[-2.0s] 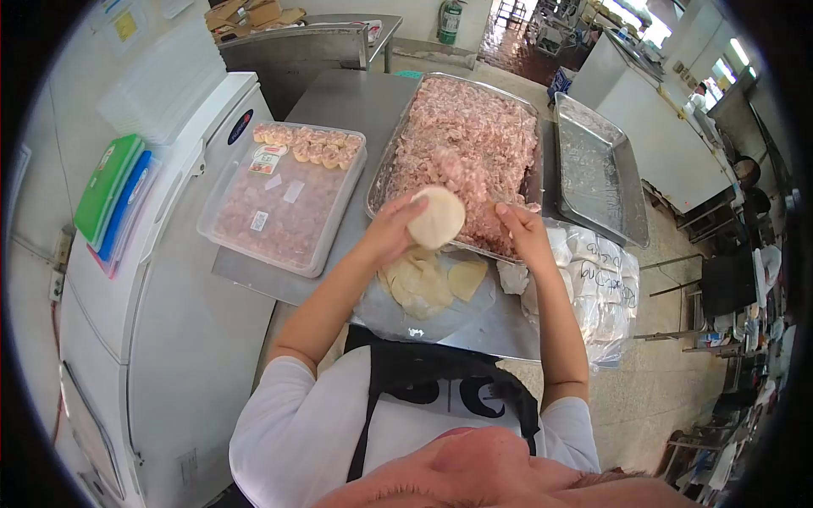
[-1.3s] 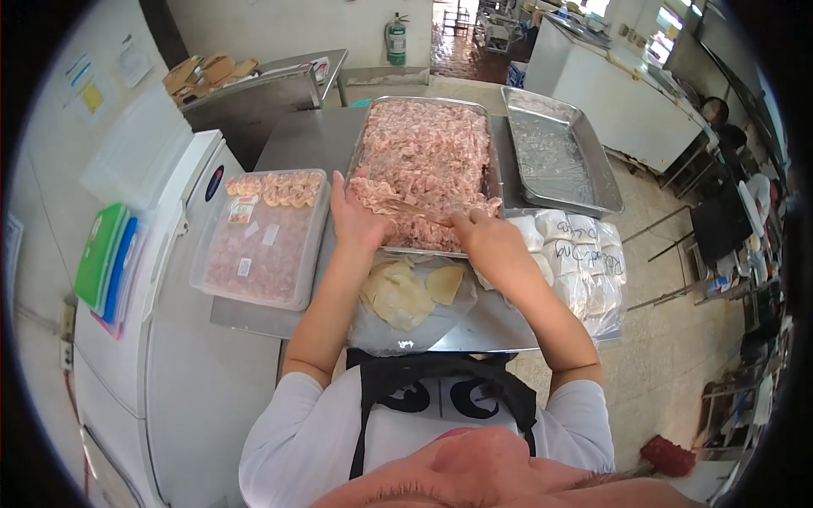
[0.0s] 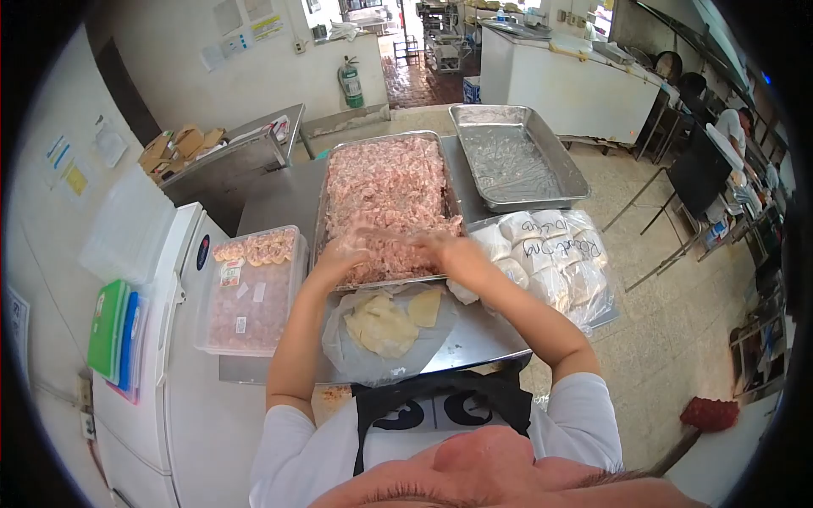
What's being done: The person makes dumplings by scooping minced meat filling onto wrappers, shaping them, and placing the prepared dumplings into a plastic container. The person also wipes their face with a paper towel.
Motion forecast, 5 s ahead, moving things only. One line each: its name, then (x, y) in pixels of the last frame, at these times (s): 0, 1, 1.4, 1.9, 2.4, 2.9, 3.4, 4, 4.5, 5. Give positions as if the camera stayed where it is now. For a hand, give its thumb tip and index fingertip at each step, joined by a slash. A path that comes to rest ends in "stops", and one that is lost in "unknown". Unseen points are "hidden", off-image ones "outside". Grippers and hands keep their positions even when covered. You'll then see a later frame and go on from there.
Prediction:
narrow filling spatula: (404, 236) (420, 237) (382, 243) (368, 250) (399, 226) (404, 223) (407, 227) (418, 266) stops
dumpling in round wrapper: (354, 241) (341, 243) (349, 249) (340, 251) (252, 274) (240, 261) hidden hidden hidden hidden
dumpling in round wrapper: hidden hidden hidden hidden hidden hidden hidden (363, 317) (355, 291) (322, 273)
left hand: (367, 254)/(360, 233) (360, 252)/(345, 214) (366, 265)/(358, 237) (361, 264)/(355, 237) (257, 279)/(245, 266) (245, 261)/(223, 239) (259, 262)/(247, 239) (399, 333)/(396, 322) (349, 283)/(358, 282) (314, 266)/(318, 255)
right hand: (433, 252)/(429, 243) (448, 242)/(447, 233) (420, 253)/(420, 242) (413, 258)/(409, 248) (425, 250)/(420, 248) (426, 251)/(421, 248) (425, 250)/(424, 244) (426, 266)/(445, 262) (434, 265)/(448, 264) (426, 267)/(444, 266)

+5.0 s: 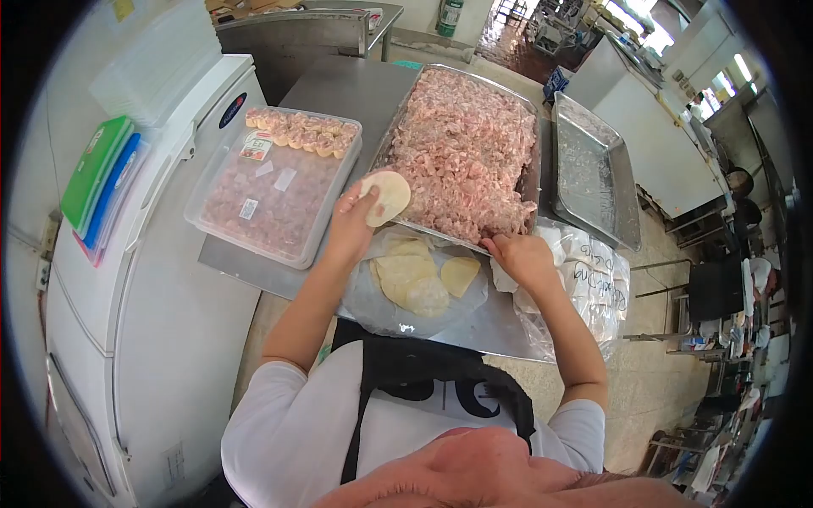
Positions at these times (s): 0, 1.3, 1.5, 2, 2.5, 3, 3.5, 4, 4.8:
narrow filling spatula: (480, 239) (470, 205) (455, 230) (468, 196) (483, 202) (472, 214) (507, 211) (473, 213) (483, 195)
dumpling in round wrapper: (385, 197) (398, 160) (382, 156) (423, 178) (422, 173) (437, 199) (436, 198) (435, 195) (426, 186)
left hand: (380, 185)/(388, 174) (361, 145)/(387, 135) (351, 142)/(366, 130) (382, 141)/(425, 142) (422, 170)/(424, 144) (447, 223)/(453, 189) (446, 226)/(446, 182) (442, 208)/(442, 173) (439, 205)/(436, 172)
right hand: (489, 241)/(505, 248) (508, 210)/(513, 206) (472, 230)/(491, 234) (505, 220)/(500, 207) (509, 221)/(503, 211) (507, 241)/(507, 229) (532, 232)/(531, 220) (506, 232)/(503, 217) (517, 227)/(515, 208)

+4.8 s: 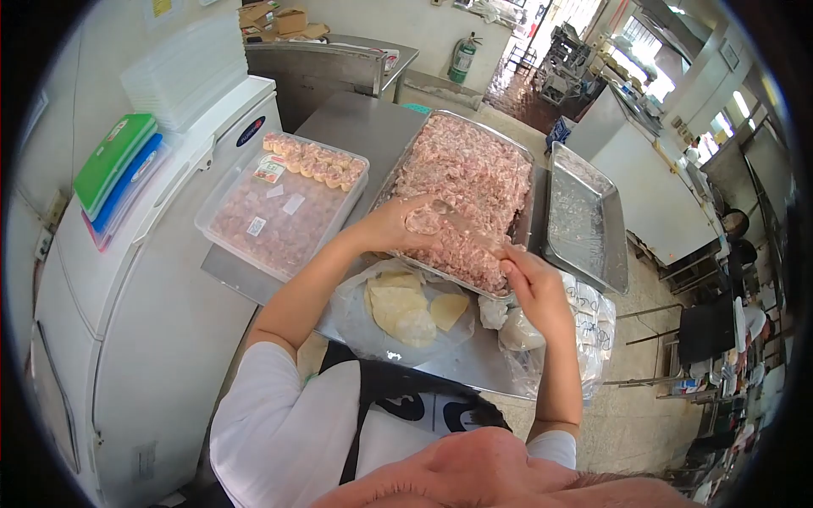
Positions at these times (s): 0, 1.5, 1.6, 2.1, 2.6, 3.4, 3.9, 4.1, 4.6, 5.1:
narrow filling spatula: (473, 232) (480, 227) (477, 250) (480, 285) (485, 284) (468, 279) (480, 240) (461, 236) (446, 236) (449, 237)
dumpling in round wrapper: (423, 222) (297, 160) hidden hidden hidden hidden hidden hidden hidden hidden
dumpling in round wrapper: (448, 310) (448, 310) (448, 310) (456, 310) (457, 307) (413, 281) (440, 231) (425, 213) (419, 215) (428, 221)
left hand: (432, 240)/(433, 211) (302, 168)/(303, 139) (341, 205)/(346, 171) (448, 320)/(452, 312) (450, 317)/(455, 309) (409, 286)/(417, 277) (423, 200)/(445, 196) (390, 181)/(429, 178) (392, 171)/(423, 182) (439, 241)/(461, 203)
right hand: (501, 262)/(501, 246) (479, 264)/(474, 258) (489, 261)/(487, 247) (504, 292)/(507, 297) (495, 284)/(509, 291) (475, 279)/(487, 288) (483, 247)/(473, 249) (483, 260)/(484, 248) (473, 261)/(476, 249) (479, 274)/(478, 266)

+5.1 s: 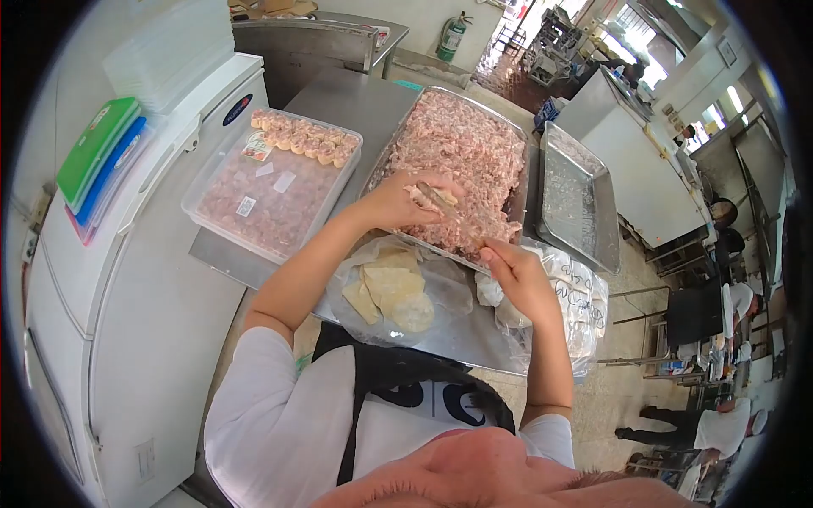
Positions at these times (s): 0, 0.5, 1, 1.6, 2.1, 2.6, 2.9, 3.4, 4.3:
narrow filling spatula: (451, 213) (454, 209) (465, 229) (478, 237) (497, 223) (480, 213) (484, 200) (487, 202) (480, 224)
dumpling in round wrapper: (429, 197) (420, 191) (443, 208) (436, 209) (439, 210) (282, 148) (247, 136) (261, 134) hidden
dumpling in round wrapper: (360, 301) (360, 301) (360, 301) (360, 301) (360, 301) (360, 301) (360, 301) (360, 301) (373, 287)
left hand: (442, 217)/(464, 179) (431, 204)/(428, 178) (453, 233)/(459, 210) (452, 230)/(461, 194) (452, 234)/(453, 218) (296, 159)/(288, 145) (257, 137)/(240, 113) (264, 134)/(260, 99) (375, 280)/(376, 269)
right hand: (483, 250)/(480, 243) (483, 238)/(484, 222) (489, 255)/(487, 242) (505, 256)/(501, 244) (527, 255)/(527, 240) (483, 234)/(477, 228) (493, 230)/(483, 226) (492, 233)/(484, 228) (517, 244)/(512, 233)

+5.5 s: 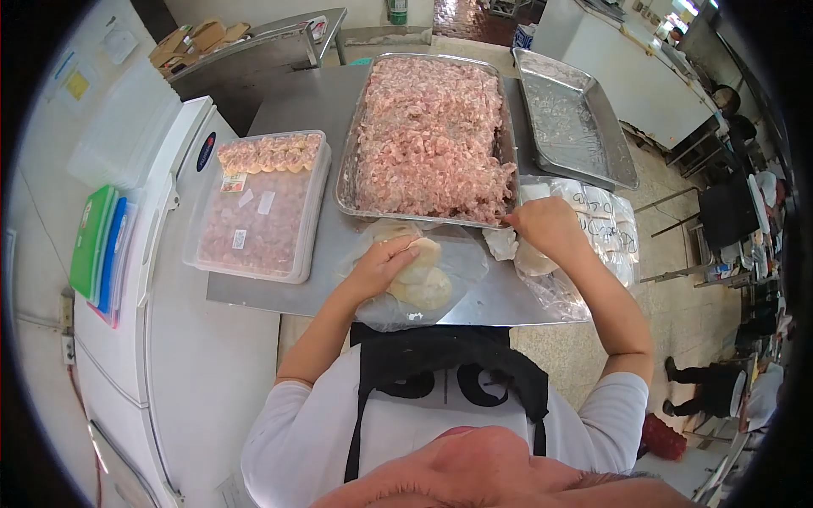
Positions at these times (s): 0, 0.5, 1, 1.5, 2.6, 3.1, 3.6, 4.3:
narrow filling spatula: (500, 217) (462, 182) (457, 170) (418, 176) (449, 178) (433, 180) (429, 173) (463, 152)
dumpling in round wrapper: (419, 253) (424, 177) (400, 178) (383, 171) (393, 172) (393, 176) (354, 156) (221, 173)
left hand: (416, 249)/(424, 244) (387, 146)/(422, 138) (346, 142)/(397, 134) (333, 135)/(378, 131) (403, 186)/(397, 162) (409, 200)/(402, 171) (371, 171)/(354, 144) (221, 171)/(204, 155)
right hand: (511, 220)/(531, 221) (471, 182)/(461, 179) (481, 182)/(482, 176) (466, 192)/(464, 176) (481, 191)/(479, 180) (482, 191)/(483, 176) (462, 183)/(457, 170) (479, 186)/(464, 187)

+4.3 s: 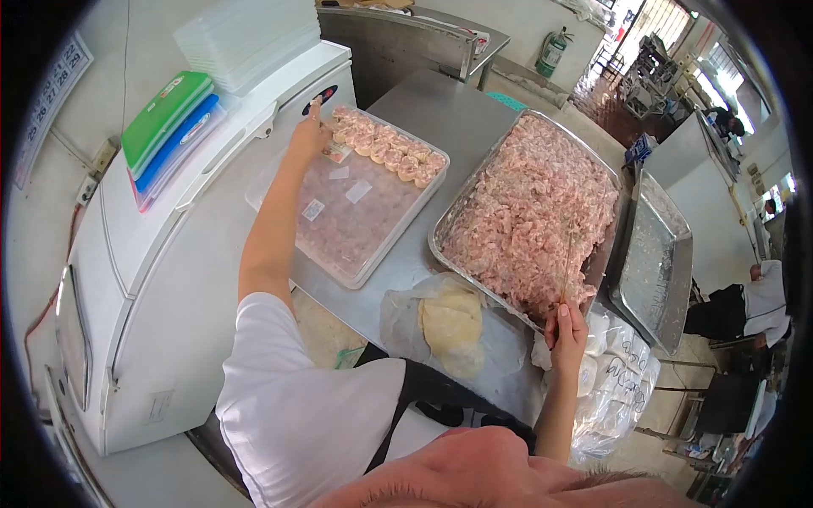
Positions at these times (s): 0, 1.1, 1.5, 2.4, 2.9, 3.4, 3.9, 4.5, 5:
narrow filling spatula: (568, 263) (565, 264) (565, 267) (551, 305) (526, 317) (509, 330) (492, 331) (564, 301) (586, 343)
stack of yellow dumpling wrappers: (452, 324) (452, 324) (452, 324) (452, 324) (459, 328) (463, 316) (444, 305) (463, 303) (462, 335)
crumpled wrapper scraps: hidden hidden hidden (480, 315) (505, 349) (501, 358) (471, 363) (479, 362) hidden
left hand: (328, 131)/(320, 105) (418, 375)/(429, 370) (463, 376)/(472, 371) (461, 315)/(460, 306) (449, 343)/(460, 326) (463, 320)/(474, 301) (438, 294)/(459, 289) (463, 293)/(472, 277) (466, 278)/(533, 286)
right hand: (564, 302)/(550, 294) (561, 295)/(550, 292) (561, 294)/(550, 288) (538, 312)/(541, 299) (504, 342)/(511, 335) (494, 345)/(504, 337) (484, 343)/(497, 317) (559, 309)/(579, 292) (453, 339)/(468, 320)

